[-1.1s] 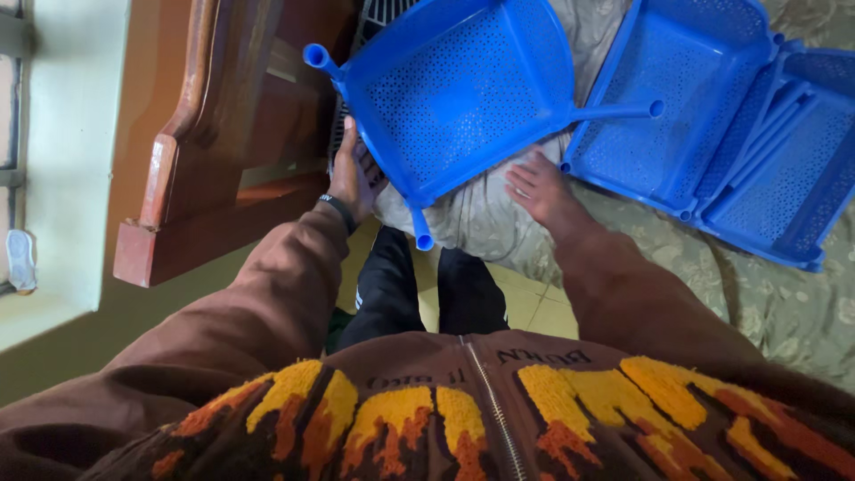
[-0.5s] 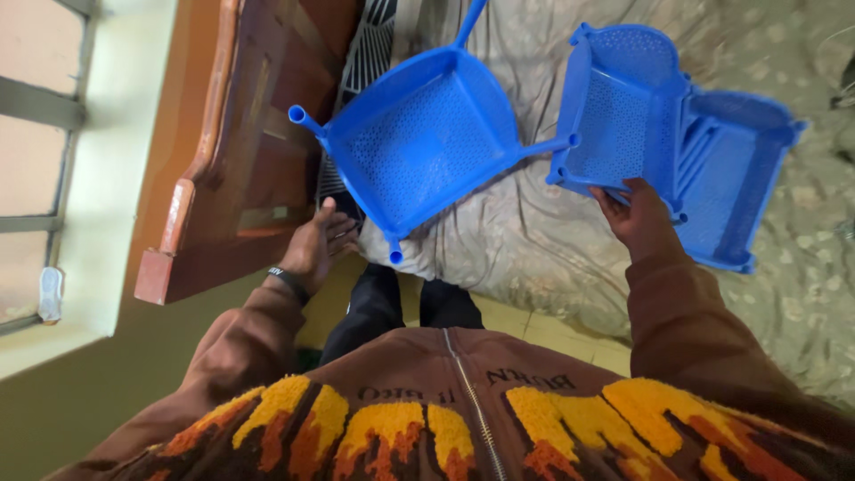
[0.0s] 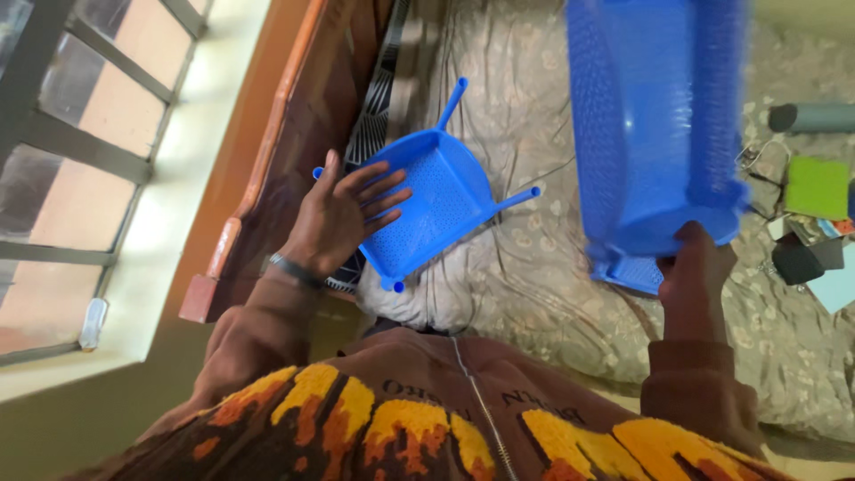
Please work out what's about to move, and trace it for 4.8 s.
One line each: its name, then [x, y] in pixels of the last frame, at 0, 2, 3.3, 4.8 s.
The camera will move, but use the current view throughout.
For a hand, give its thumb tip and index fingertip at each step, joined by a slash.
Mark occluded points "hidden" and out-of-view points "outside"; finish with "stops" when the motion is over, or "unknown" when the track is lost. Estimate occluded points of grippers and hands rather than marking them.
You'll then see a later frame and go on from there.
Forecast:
blue perforated plastic basket: [655, 120] [566, 16] [368, 177] [489, 195]
left hand: [328, 152]/[389, 166] [187, 206]/[264, 178] [216, 208]/[256, 187] [341, 170]/[361, 177]
right hand: [682, 226]/[690, 213] outside [376, 116]/[374, 24] [324, 236]/[313, 206]

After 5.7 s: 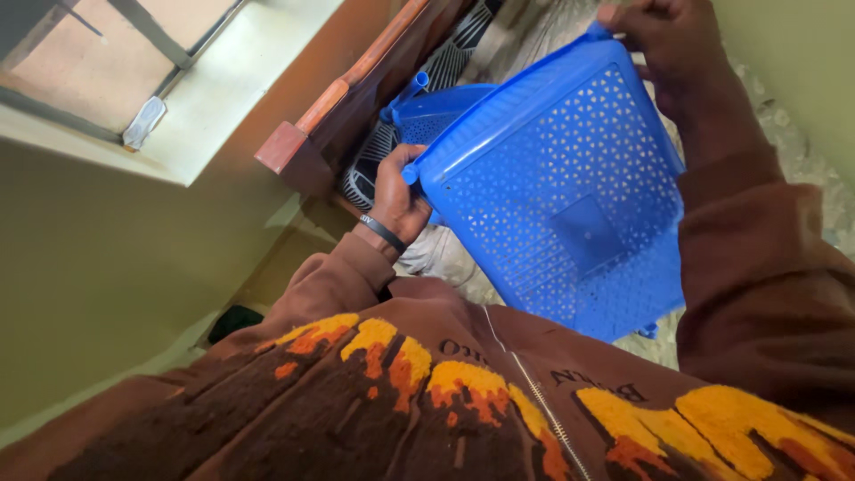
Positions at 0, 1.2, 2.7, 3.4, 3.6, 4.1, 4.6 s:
blue plastic basket with upright poles: [438, 118] [438, 118] [438, 118] [438, 118] [431, 166] [446, 181] [461, 217]
blue perforated plastic basket: [561, 200] [698, 120] [581, 150] [586, 151] [589, 156] [590, 162] [509, 193]
left hand: [421, 146]/[432, 149] [483, 127]/[485, 112] [482, 236]/[455, 153] [404, 177]/[389, 168] [411, 187]/[394, 177] [428, 200]/[409, 190] [485, 221]/[441, 180]
right hand: [613, 11]/[615, 13] [700, 127]/[703, 130] [686, 190]/[686, 178] [708, 164]/[700, 161] [711, 171]/[704, 176] [690, 179]/[695, 157] [522, 251]/[527, 192]

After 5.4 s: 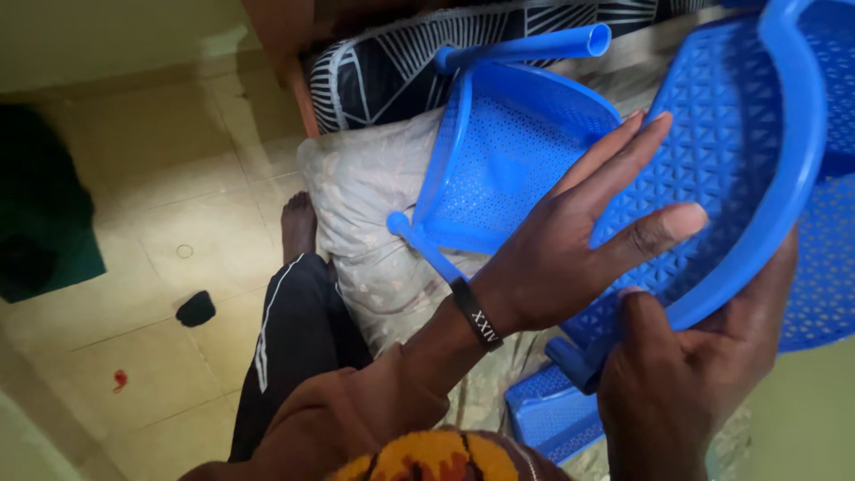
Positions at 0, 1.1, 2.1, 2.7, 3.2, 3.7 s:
blue plastic basket with upright poles: [514, 167] [514, 167] [514, 167] [514, 167] [514, 167] [579, 187]
blue perforated plastic basket: [741, 180] [718, 206] [714, 128] [732, 166] [747, 195] [756, 185]
left hand: [692, 227]/[652, 132] [645, 201]/[625, 130] [616, 117]/[586, 83] [647, 127]/[651, 107] [654, 12]/outside outside
right hand: [640, 293]/[756, 194] [775, 229]/[799, 183] [816, 84]/[835, 37] unknown

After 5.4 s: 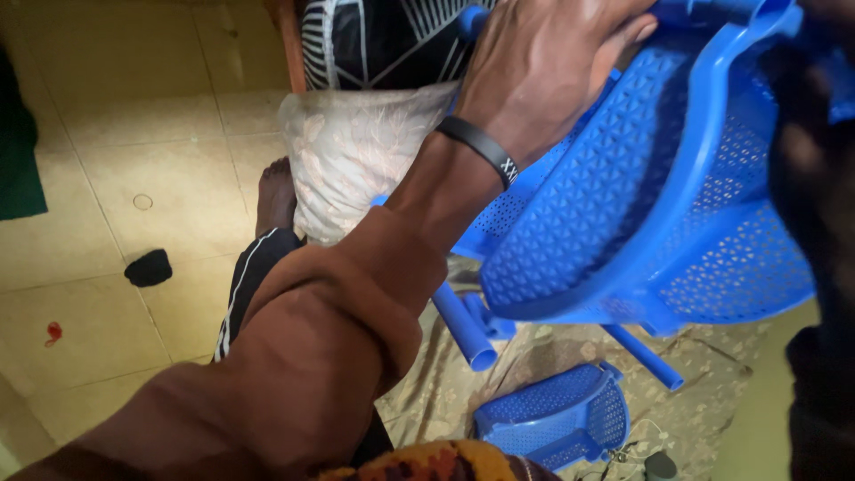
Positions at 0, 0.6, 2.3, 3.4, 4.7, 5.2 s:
blue plastic basket with upright poles: hidden [517, 205] [512, 119] [589, 194] [556, 82] [540, 120]
blue perforated plastic basket: [668, 194] [661, 207] [696, 185] [703, 143] [750, 86] [662, 135]
right hand: [774, 94]/[789, 52] [780, 103]/[778, 80] [725, 171]/[766, 131] [717, 153]/[737, 125] [670, 194]/[677, 194] [712, 70]/[772, 12]

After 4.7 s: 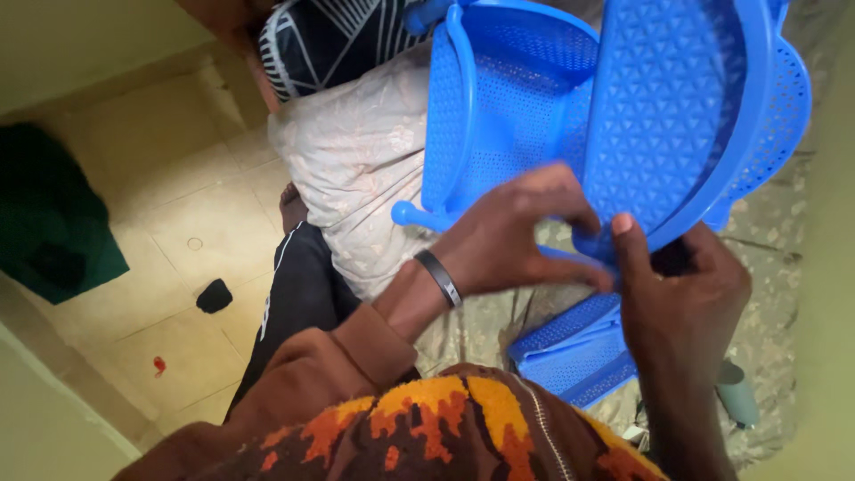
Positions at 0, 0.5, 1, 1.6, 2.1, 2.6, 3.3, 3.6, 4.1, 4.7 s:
blue plastic basket with upright poles: [514, 120] [511, 149] [509, 171] [502, 164] [489, 134] [582, 234] [519, 285] [515, 287] [528, 286] [538, 285]
blue perforated plastic basket: [695, 114] [608, 166] [625, 180] [675, 173] [637, 146] [684, 172] [695, 315] [700, 300] [717, 290] [716, 287]
right hand: [624, 218]/[638, 215] [647, 106]/[700, 48] [645, 95]/[650, 39] [666, 80]/[719, 24] [716, 249]/[767, 218] [742, 276]/[763, 267] [669, 339]/[670, 327] [699, 329]/[673, 320] [694, 317]/[728, 302] [688, 306]/[724, 296]

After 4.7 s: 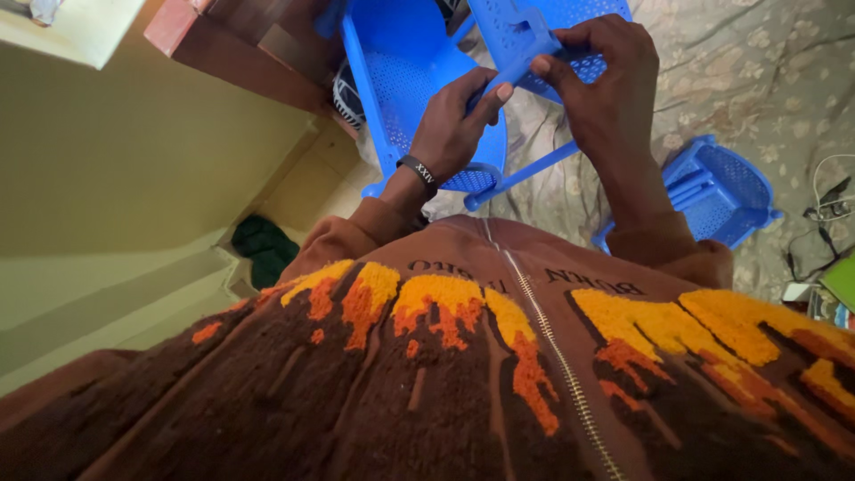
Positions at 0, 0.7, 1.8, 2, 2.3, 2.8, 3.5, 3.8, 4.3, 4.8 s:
blue plastic basket with upright poles: [414, 100] [448, 120] [453, 128] [446, 131] [445, 132] [443, 125] [439, 126] [430, 127] stops
blue perforated plastic basket: [541, 40] [559, 15] [563, 4] [552, 4] [549, 6] [558, 10] [533, 27] [535, 29] [542, 34] [549, 38]
left hand: [506, 91]/[502, 92] [496, 45]/[474, 54] [566, 143]/[550, 104] [583, 133]/[582, 104] [580, 116]/[568, 106] [578, 115]/[565, 109] [559, 125]/[558, 165] [562, 129]/[543, 165] [560, 135]/[534, 166] [559, 119]/[531, 128]
right hand: [534, 68]/[559, 45] [621, 130]/[630, 96] [607, 98]/[631, 82] [601, 89]/[615, 83] [638, 53]/[648, 54] [618, 59]/[618, 34] [603, 95]/[594, 70] [602, 101]/[594, 83] [597, 108]/[589, 96] [593, 91]/[584, 77]

